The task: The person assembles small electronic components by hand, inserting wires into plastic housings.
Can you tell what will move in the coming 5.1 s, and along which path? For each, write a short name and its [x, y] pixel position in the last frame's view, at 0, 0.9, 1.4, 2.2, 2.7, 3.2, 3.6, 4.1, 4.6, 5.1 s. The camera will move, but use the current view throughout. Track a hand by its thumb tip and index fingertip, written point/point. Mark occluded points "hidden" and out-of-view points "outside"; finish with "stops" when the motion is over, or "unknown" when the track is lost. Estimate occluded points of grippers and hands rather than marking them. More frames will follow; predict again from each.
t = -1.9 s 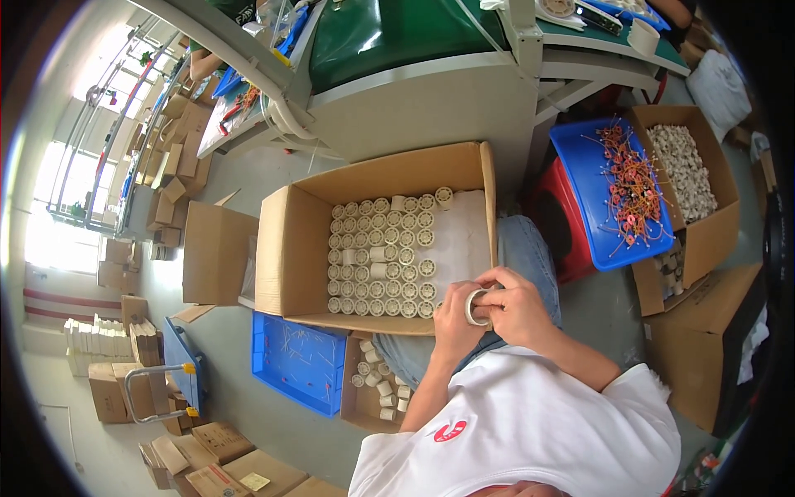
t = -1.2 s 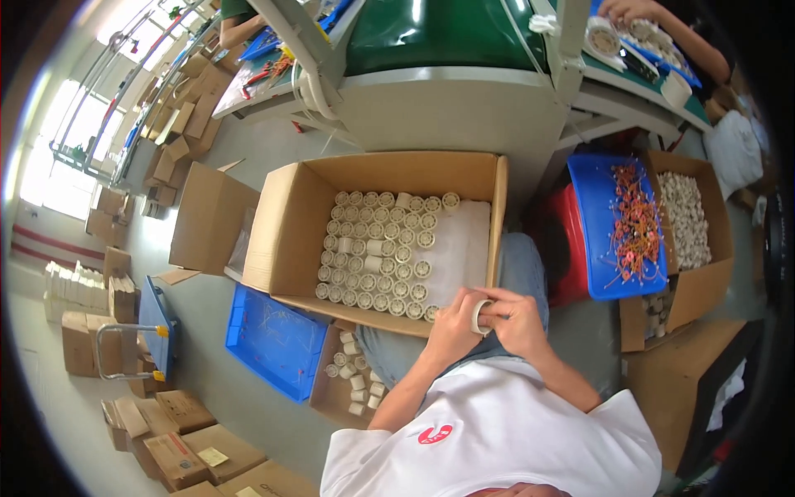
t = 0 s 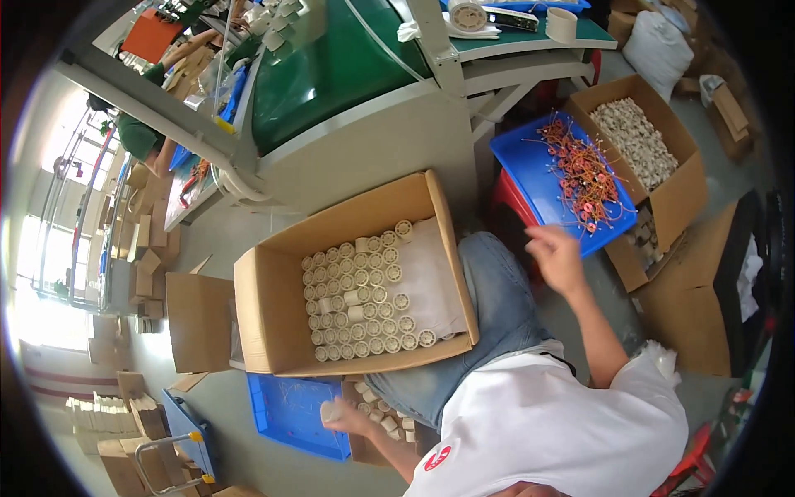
white plastic housing: [401, 302] [401, 302] [408, 318] [426, 359] [425, 347] [428, 344] [441, 342] [443, 343] [449, 343] [454, 344]
red component with wires: hidden [587, 213] [604, 205] [456, 327] [461, 331] [451, 337] [441, 341] hidden hidden hidden
left hand: [339, 394]/[327, 408] [341, 301]/[328, 294] [401, 312]/[394, 297] [453, 368]/[436, 348] [447, 336]/[418, 328] [447, 337]/[420, 326] [449, 337]/[432, 323] [451, 337]/[437, 323] [456, 339]/[443, 323] [464, 338]/[444, 323]
right hand: [532, 246]/[531, 234] [593, 220]/[595, 219] [607, 208]/[612, 195] [459, 332]/[450, 324] [467, 330]/[465, 319] [457, 337]/[453, 328] [446, 343]/[441, 336] [446, 347]/[437, 340] [451, 344]/[442, 340] [455, 343]/[446, 337]

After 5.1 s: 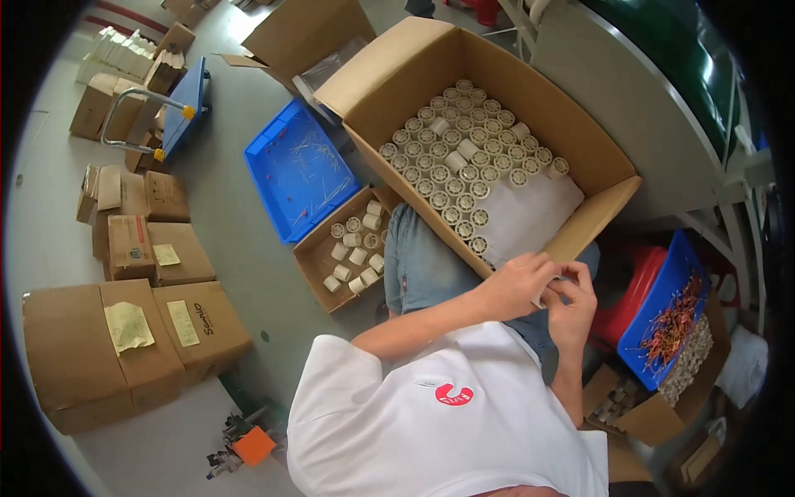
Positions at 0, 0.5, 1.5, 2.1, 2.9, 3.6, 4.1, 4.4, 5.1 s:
white plastic housing: [542, 296] [456, 250] hidden hidden hidden hidden hidden hidden hidden
white plastic housing: [518, 178] [518, 178] [522, 173] [541, 199] [516, 289] [529, 280] [535, 288] stops
red component with wires: hidden hidden [653, 337] [644, 335] [571, 294] [596, 309] [562, 295] hidden hidden
left hand: [542, 298]/[557, 274] [481, 252]/[467, 233] [516, 176]/[528, 156] [535, 214]/[542, 185] [524, 320]/[540, 290] [551, 294]/[558, 263] [549, 296]/[566, 268] [552, 299]/[569, 281] [551, 295]/[565, 282]
right hand: [541, 295]/[544, 284] [567, 296]/[570, 280] [649, 346]/[657, 342] [644, 338]/[646, 329] [570, 297]/[572, 287] [588, 309]/[605, 304] [559, 302]/[572, 291] [546, 303]/[555, 292] [548, 298]/[551, 287]

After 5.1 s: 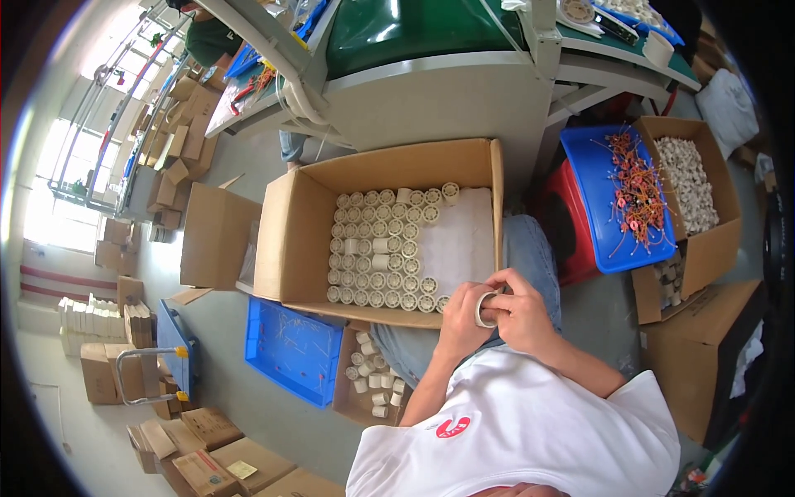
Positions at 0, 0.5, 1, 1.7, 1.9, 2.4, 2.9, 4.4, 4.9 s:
white plastic housing: [487, 309] [353, 335] hidden hidden hidden hidden hidden hidden hidden
white plastic housing: [430, 214] [430, 214] [430, 214] [451, 250] [457, 261] [472, 288] [478, 320] [476, 299] [488, 302]
red component with wires: hidden hidden hidden [639, 229] [633, 242] [520, 268] [500, 289] [494, 296] hidden
left hand: [496, 304]/[491, 289] [369, 319]/[343, 326] [328, 351]/[309, 366] [445, 203]/[442, 198] [444, 226]/[437, 216] [487, 297]/[483, 278] [487, 336]/[482, 303] [487, 302]/[473, 279] [498, 297]/[487, 273]
right hand: [489, 311]/[482, 303] [548, 266]/[549, 252] [617, 227]/[621, 219] [646, 227]/[646, 219] [637, 234]/[637, 227] [521, 271]/[514, 264] [499, 297]/[494, 287] [497, 304]/[496, 290] [489, 297]/[487, 286]

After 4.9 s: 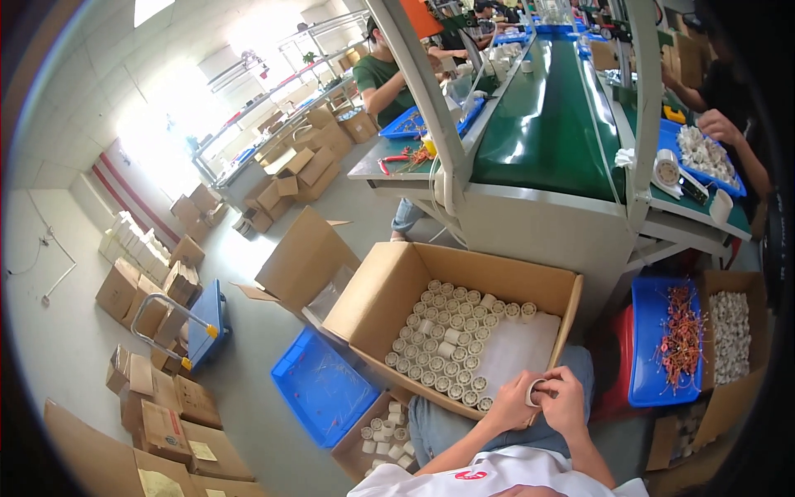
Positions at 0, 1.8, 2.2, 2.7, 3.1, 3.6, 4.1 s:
white plastic housing: [537, 393] [369, 395] hidden hidden hidden hidden hidden
white plastic housing: [528, 311] [528, 311] [528, 311] hidden hidden hidden [520, 381]
red component with wires: hidden hidden hidden hidden [662, 358] [653, 373] [571, 367]
left hand: [541, 400]/[540, 376] [385, 391]/[360, 393] [360, 390]/[334, 394] [514, 310]/[507, 286] [524, 312]/[520, 294] [524, 316]/[521, 297] [538, 391]/[531, 369]
right hand: [535, 394]/[537, 385] [648, 368]/[653, 361] [665, 347]/[668, 349] [658, 369]/[661, 360] [651, 372]/[655, 365] [652, 374]/[653, 366] [570, 374]/[570, 361]

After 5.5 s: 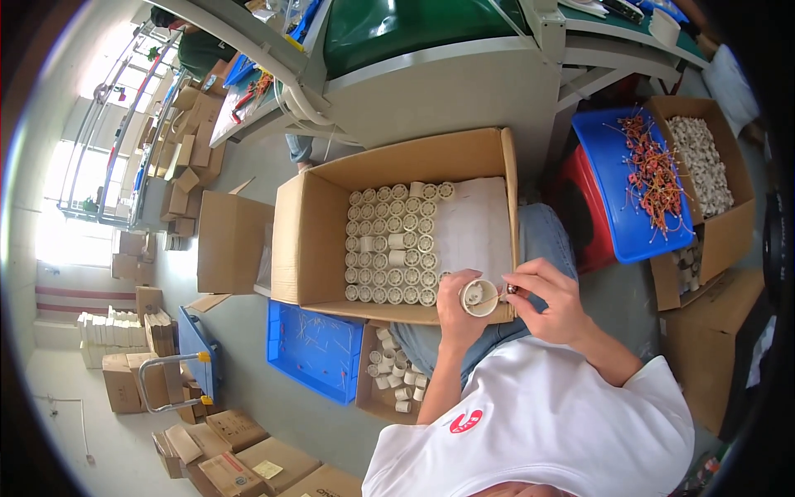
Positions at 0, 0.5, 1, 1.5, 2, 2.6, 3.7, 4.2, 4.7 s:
white plastic housing: [479, 297] [479, 297] [494, 297] [499, 298] [496, 302] hidden hidden hidden hidden
red component with wires: [511, 288] [514, 287] [494, 294] hidden hidden hidden hidden hidden hidden
left hand: [499, 292]/[473, 276] [500, 291]/[473, 274] [506, 294]/[492, 274] [511, 296]/[492, 276] [498, 299]/[481, 279] [372, 303]/[350, 303] outside outside outside
right hand: [515, 296]/[508, 284] [517, 298]/[513, 282] [499, 302]/[495, 292] [502, 301]/[498, 296] [485, 304]/[485, 300] [518, 280]/[514, 259] unknown

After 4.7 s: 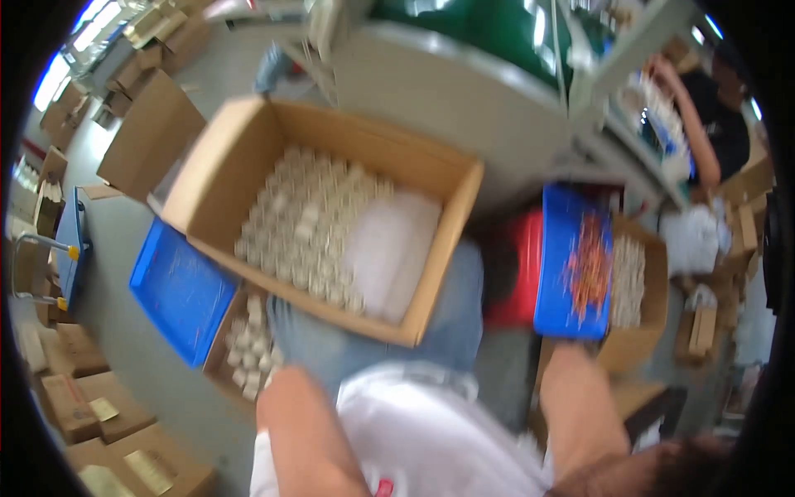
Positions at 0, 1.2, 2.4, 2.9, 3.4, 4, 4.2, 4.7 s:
white plastic housing: [384, 189] [384, 189] [393, 195] [446, 331] [395, 323] [411, 311] [405, 303] [407, 312]
red component with wires: hidden hidden [605, 292] [484, 289] [474, 298] [501, 301] [486, 331] [467, 323]
left hand: outside [507, 237]/[510, 220] [390, 209]/[387, 190] [455, 326]/[463, 297] [417, 347]/[415, 312] [426, 310]/[413, 286] stops

